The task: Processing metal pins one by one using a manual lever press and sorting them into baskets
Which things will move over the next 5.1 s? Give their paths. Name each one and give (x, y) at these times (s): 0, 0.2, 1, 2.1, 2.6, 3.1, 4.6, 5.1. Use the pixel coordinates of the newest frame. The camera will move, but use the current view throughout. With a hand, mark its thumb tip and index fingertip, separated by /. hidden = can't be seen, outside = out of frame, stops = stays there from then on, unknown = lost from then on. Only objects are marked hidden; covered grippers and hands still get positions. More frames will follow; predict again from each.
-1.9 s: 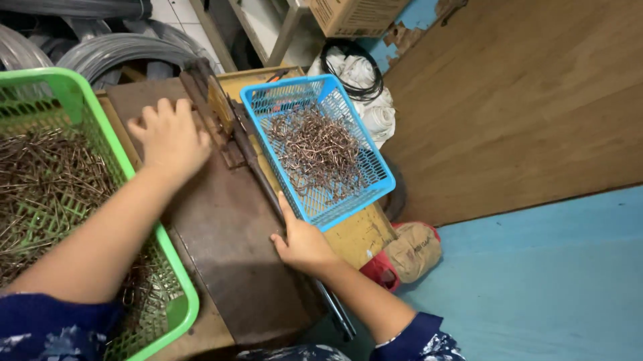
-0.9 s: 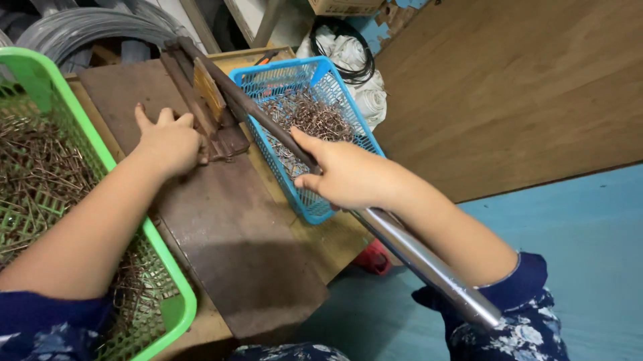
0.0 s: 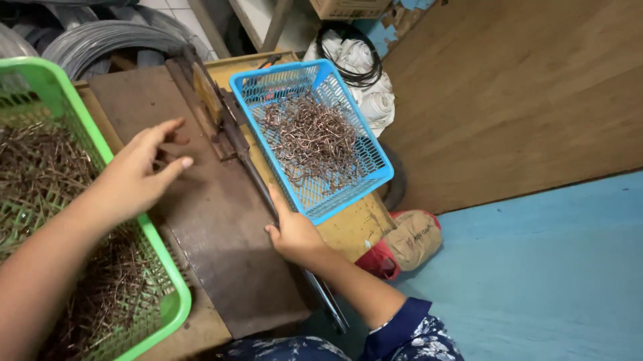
copper-coloured metal pins: hidden hidden hidden hidden (78, 231) (38, 189) (39, 192) (61, 188)
left hand: (187, 163)/(178, 118) (165, 193)/(158, 149) (137, 228)/(83, 191) (123, 255)/(64, 213) (83, 260)/(96, 241) (47, 193)/(25, 190) (22, 194)/(34, 179) (65, 198)/(62, 180)

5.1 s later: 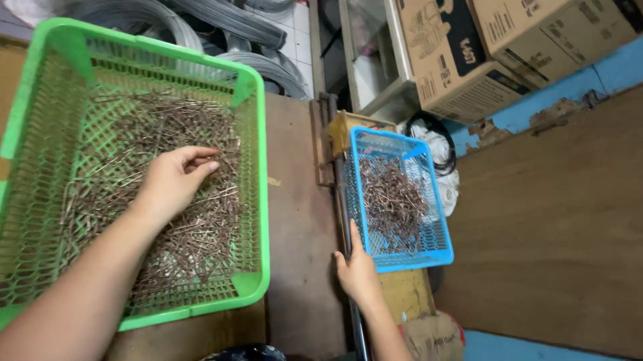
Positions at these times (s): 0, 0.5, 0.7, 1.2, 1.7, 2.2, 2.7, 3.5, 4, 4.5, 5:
long steel press lever: (345, 222) (375, 219) (381, 215) (382, 216) (380, 216) (361, 220) (353, 222) (347, 218) (339, 218) stops
copper-coloured metal pins: (218, 157) (293, 154) (301, 152) (307, 151) (311, 149) (316, 151) (318, 150) (324, 147) stops
left hand: (216, 166)/(219, 152) (284, 158)/(287, 147) (297, 149)/(296, 142) (303, 148)/(301, 144) (305, 147)/(300, 144) (312, 149)/(306, 146) (308, 149)/(294, 143) (391, 224)/(393, 200) (386, 227)/(387, 203) (377, 228)/(383, 205) (378, 229)/(384, 204)
right hand: (338, 254)/(354, 219) (367, 245)/(374, 206) (369, 240)/(377, 202) (377, 240)/(383, 204) (375, 241)/(382, 205) (356, 249)/(365, 217) (348, 252)/(357, 218) (341, 252)/(351, 231) (333, 259)/(346, 237) (335, 257)/(342, 245) (334, 256)/(344, 242)

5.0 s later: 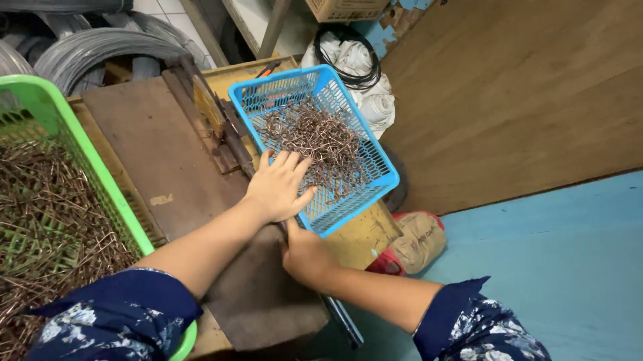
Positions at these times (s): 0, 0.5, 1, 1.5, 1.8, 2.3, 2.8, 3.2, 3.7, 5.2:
long steel press lever: (266, 197) (272, 206) (270, 208) (294, 186) (295, 185) (270, 207) (268, 209) (267, 203) (277, 196) (277, 197)
copper-coloured metal pins: (209, 127) (210, 136) (205, 134) (225, 156) (206, 179) hidden hidden hidden hidden hidden
left hand: (313, 192)/(309, 162) (202, 152)/(186, 138) (193, 137)/(193, 132) (208, 153)/(206, 150) (189, 172)/(188, 173) (162, 180)/(156, 186) (172, 173)/(167, 129) (119, 218)/(119, 196) (109, 228)/(57, 198) (54, 219)/(28, 212)
right hand: (280, 241)/(286, 220) (277, 246)/(277, 201) (279, 250)/(274, 198) (297, 222)/(287, 167) (299, 217)/(289, 162) (279, 244)/(278, 200) (278, 242)/(277, 199) (279, 240)/(279, 197) (286, 231)/(285, 191) (288, 233)/(286, 193)

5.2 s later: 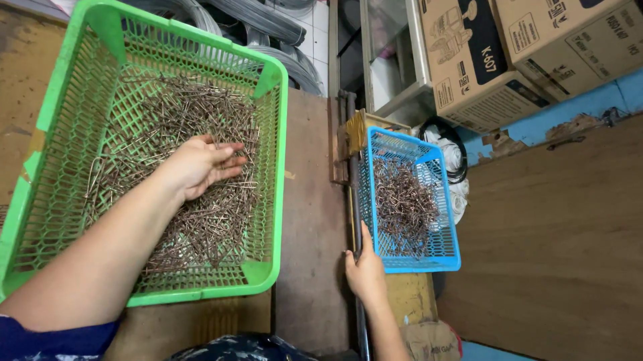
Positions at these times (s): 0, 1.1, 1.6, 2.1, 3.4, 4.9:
long steel press lever: (357, 221) (395, 215) (404, 215) (401, 218) (364, 225) (350, 222)
copper-coloured metal pins: (237, 151) (314, 153) (322, 151) (322, 152) (335, 153) (342, 153)
left hand: (227, 148)/(207, 136) (298, 157)/(299, 156) (311, 152)/(311, 150) (311, 154)/(312, 151) (324, 152)/(325, 135) (387, 243)/(387, 222)
right hand: (350, 254)/(364, 221) (388, 248)/(392, 207) (399, 250)/(402, 206) (396, 252)/(400, 208) (357, 262)/(370, 226) (341, 263)/(350, 262)

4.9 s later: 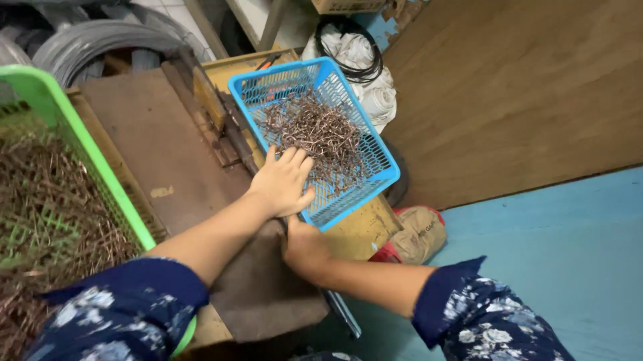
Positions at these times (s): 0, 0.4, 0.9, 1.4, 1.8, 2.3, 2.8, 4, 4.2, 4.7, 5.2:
long steel press lever: (268, 192) (270, 193) (270, 197) (268, 201) (281, 196) (297, 177) (268, 201) (273, 202) (277, 191) stops
copper-coloured metal pins: (211, 123) (211, 123) (211, 123) (204, 132) (202, 134) (222, 157) hidden hidden hidden hidden hidden
left hand: (315, 192)/(306, 171) (313, 191)/(307, 169) (305, 182)/(298, 165) (191, 139)/(186, 132) (190, 135)/(191, 131) (205, 157)/(202, 152) (161, 179)/(151, 179) (120, 221)/(118, 207) (109, 208)/(103, 192) (132, 236)/(90, 203) (91, 241)/(102, 225)
right hand: (283, 235)/(292, 228) (281, 232)/(289, 222) (278, 235)/(286, 206) (279, 244)/(273, 199) (292, 238)/(280, 183) (302, 206)/(290, 157) (281, 243)/(276, 196) (286, 237)/(282, 194) (292, 228)/(287, 186) (284, 231)/(283, 187) (286, 229)/(284, 187)

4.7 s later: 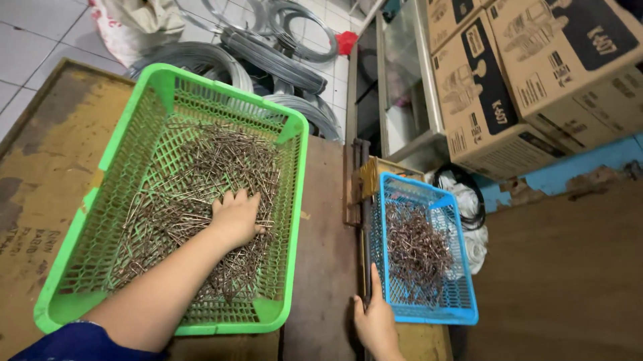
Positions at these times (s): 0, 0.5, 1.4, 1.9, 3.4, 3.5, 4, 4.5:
long steel press lever: (367, 262) (367, 262) (366, 263) (365, 263) (398, 259) (398, 258) (382, 265) (368, 269)
copper-coloured metal pins: hidden hidden (260, 195) (258, 200) (339, 197) (340, 197) (347, 198) (353, 198)
left hand: (265, 231)/(258, 196) (243, 218)/(253, 212) (260, 198)/(259, 192) (258, 205)/(257, 203) (329, 199)/(331, 195) (334, 200)/(336, 193) (339, 201)/(340, 192) (340, 200)/(341, 188)
right hand: (357, 299)/(375, 264) (359, 299)/(376, 264) (356, 299)/(374, 265) (354, 297)/(373, 264) (392, 299)/(399, 253) (394, 299)/(400, 255) (377, 308)/(386, 265) (361, 309)/(373, 269)

